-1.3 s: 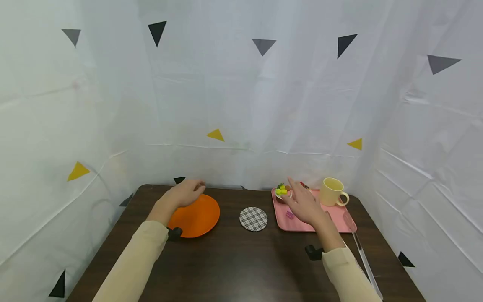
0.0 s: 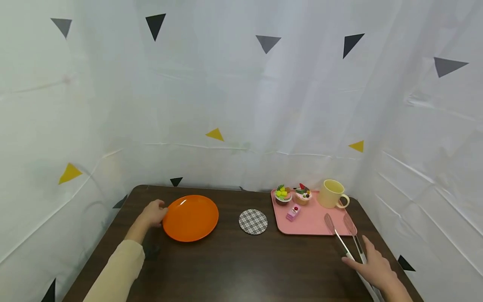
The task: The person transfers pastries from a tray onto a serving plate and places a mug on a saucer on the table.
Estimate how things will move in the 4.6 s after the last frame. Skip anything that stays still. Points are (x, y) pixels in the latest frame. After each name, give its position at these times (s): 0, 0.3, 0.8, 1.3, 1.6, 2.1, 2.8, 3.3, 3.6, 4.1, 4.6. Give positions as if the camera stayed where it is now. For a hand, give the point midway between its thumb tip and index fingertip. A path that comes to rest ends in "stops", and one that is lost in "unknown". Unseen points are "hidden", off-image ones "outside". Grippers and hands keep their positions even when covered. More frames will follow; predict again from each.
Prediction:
metal tongs with white grips: (352, 249) (352, 249) (352, 249) (350, 247) (346, 242) (326, 240) (312, 237) (311, 235) (311, 234) (310, 234) (306, 226)
pink cake slice: (293, 213) (293, 213) (293, 213) (293, 213) (293, 213) (293, 213) (293, 213) (293, 213) (293, 213) (292, 213) (285, 202)
right hand: (351, 244) (354, 251) (354, 257) (356, 256) (350, 250) (329, 247) (316, 242) (313, 238) (314, 238) (314, 237) (307, 229)

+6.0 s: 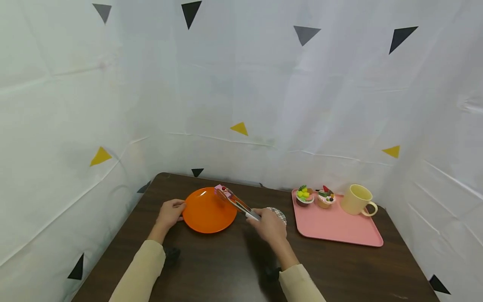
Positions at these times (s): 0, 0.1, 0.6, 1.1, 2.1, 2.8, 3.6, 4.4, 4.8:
metal tongs with white grips: (243, 209) (242, 209) (242, 212) (242, 214) (273, 224) (312, 234) (327, 230) (322, 219) (322, 218)
right hand: (250, 212) (248, 213) (247, 216) (246, 216) (280, 226) (317, 238) (330, 235) (325, 224) (324, 223)

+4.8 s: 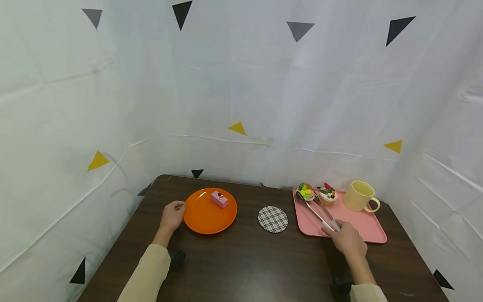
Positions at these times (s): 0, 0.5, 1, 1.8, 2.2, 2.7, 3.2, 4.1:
metal tongs with white grips: (324, 216) (324, 216) (321, 213) (298, 206) (281, 203) (259, 200) (237, 207) (220, 218)
cupcake with yellow and green fruit: (306, 192) (304, 192) (301, 188) (276, 181) (258, 180) (238, 176) (215, 185) (200, 201)
right hand: (326, 221) (326, 220) (323, 217) (302, 210) (286, 209) (267, 205) (245, 211) (230, 222)

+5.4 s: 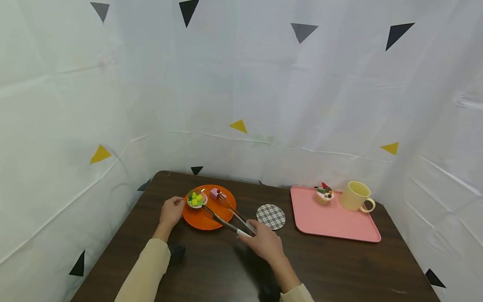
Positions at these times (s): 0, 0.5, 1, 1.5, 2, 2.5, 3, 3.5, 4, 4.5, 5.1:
metal tongs with white grips: (235, 222) (249, 227) (265, 228) (293, 233) (315, 235) (339, 235) (344, 226) (342, 220) (341, 215) stops
right hand: (244, 226) (258, 229) (275, 233) (301, 239) (321, 243) (341, 241) (347, 231) (345, 225) (343, 220) stops

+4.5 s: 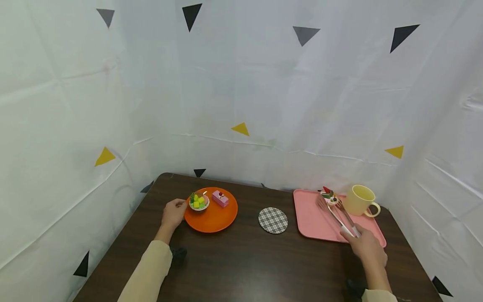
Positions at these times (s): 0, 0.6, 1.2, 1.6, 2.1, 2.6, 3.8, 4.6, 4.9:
metal tongs with white grips: (343, 220) (342, 217) (326, 217) (312, 218) (290, 220) (263, 222) (240, 228) (242, 229) (244, 231)
cream cupcake with strawberry: (330, 198) (327, 195) (310, 191) (291, 193) (267, 196) (242, 202) (218, 210) stops
right hand: (344, 224) (345, 222) (331, 219) (314, 219) (294, 221) (273, 225) (250, 229) (252, 231) (256, 233)

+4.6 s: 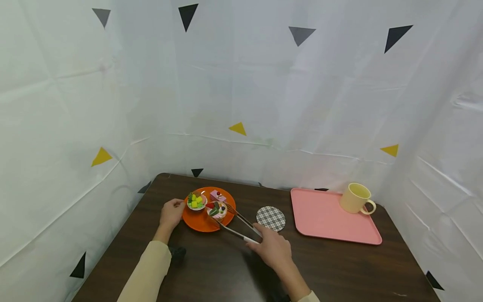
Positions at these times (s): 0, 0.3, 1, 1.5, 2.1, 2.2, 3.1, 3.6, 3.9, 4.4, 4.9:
metal tongs with white grips: (240, 228) (243, 230) (267, 232) (293, 238) (329, 245) (334, 245) (360, 255) (364, 254) stops
right hand: (250, 231) (254, 233) (276, 235) (298, 240) (332, 247) (336, 249) (365, 265) (370, 266) stops

